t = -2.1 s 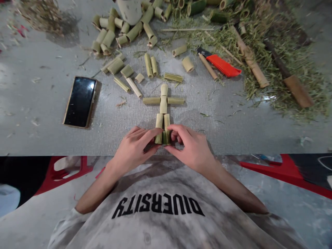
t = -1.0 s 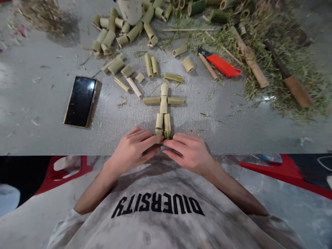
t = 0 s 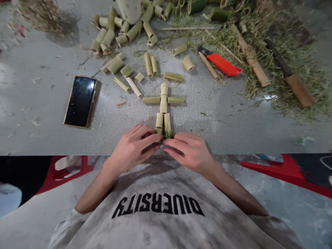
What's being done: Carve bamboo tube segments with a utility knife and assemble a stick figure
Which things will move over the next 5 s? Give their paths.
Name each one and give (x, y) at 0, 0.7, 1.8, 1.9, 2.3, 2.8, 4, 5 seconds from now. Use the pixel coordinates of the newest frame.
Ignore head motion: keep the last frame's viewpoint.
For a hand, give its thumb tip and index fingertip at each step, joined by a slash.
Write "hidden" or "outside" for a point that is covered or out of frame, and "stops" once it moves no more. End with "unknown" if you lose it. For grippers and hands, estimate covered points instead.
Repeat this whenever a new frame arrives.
short green bamboo tube: (168, 136) (169, 138) (173, 138) (172, 139) (173, 136) (180, 139) (136, 70) (93, 52)
left hand: (157, 143)/(161, 137) (161, 143)/(162, 128) (151, 139)/(160, 136) (151, 138)/(159, 136) (152, 138)/(158, 136) (145, 142)/(151, 133) (140, 70)/(133, 77) (91, 44)/(100, 55)
right hand: (165, 146)/(165, 145) (159, 150)/(163, 133) (171, 147)/(170, 148) (171, 147)/(171, 148) (172, 143)/(170, 145) (175, 148)/(183, 151) (184, 82)/(185, 86) (216, 62)/(217, 64)

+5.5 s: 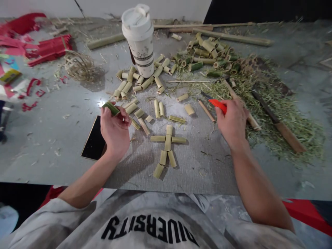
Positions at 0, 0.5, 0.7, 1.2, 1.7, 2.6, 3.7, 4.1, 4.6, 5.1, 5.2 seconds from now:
short green bamboo tube: (111, 109) (123, 113) (127, 113) (134, 118) (137, 123) (149, 130) (156, 133) (156, 133) (157, 136) (157, 138) (158, 138)
orange utility knife: (219, 106) (225, 99) (224, 100) (218, 102) (215, 104) (213, 105) (207, 125) (184, 144) (183, 144) (186, 143) (186, 143)
left hand: (111, 107)/(116, 109) (120, 108)/(126, 110) (127, 110)/(129, 111) (142, 118)/(132, 117) (143, 123)/(136, 117) (147, 130)/(151, 124) (162, 143)/(158, 125) (163, 143)/(155, 126) (161, 146)/(157, 128) (163, 148)/(158, 131) (163, 148)/(160, 131)
right hand: (217, 108)/(217, 105) (224, 105)/(224, 90) (222, 106)/(222, 90) (217, 109)/(216, 93) (212, 112)/(212, 96) (210, 112)/(211, 97) (198, 127)/(195, 120) (179, 147)/(175, 141) (177, 148)/(175, 138) (180, 146)/(177, 137) (180, 146)/(178, 137)

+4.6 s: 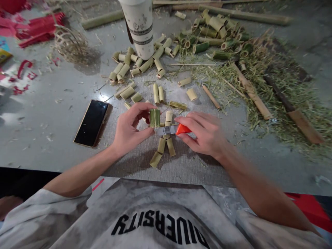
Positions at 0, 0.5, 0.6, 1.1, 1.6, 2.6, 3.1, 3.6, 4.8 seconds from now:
short green bamboo tube: (155, 118) (155, 121) (156, 121) (155, 117) (155, 117) (153, 110) (135, 96) hidden (188, 109)
orange utility knife: (184, 129) (188, 126) (187, 126) (186, 129) (185, 129) (196, 113) (205, 104) (228, 75) (209, 110)
left hand: (160, 130)/(155, 109) (161, 132)/(156, 111) (161, 132)/(158, 112) (160, 129)/(156, 108) (159, 128)/(155, 108) (157, 120)/(155, 102) (136, 103)/(141, 87) (175, 111)/(189, 106) (192, 104)/(182, 106)
right hand: (177, 133)/(176, 123) (181, 130)/(178, 120) (181, 130)/(178, 120) (178, 132)/(176, 123) (177, 132)/(176, 123) (187, 114)/(187, 112) (195, 104)/(196, 104) (215, 77)/(217, 77) (200, 110)/(207, 113)

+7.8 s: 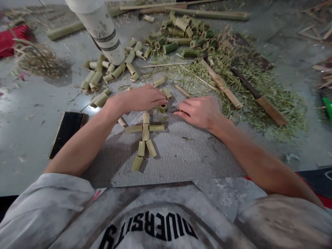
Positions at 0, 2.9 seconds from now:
right hand: (174, 112)/(182, 112) (178, 104)/(180, 99)

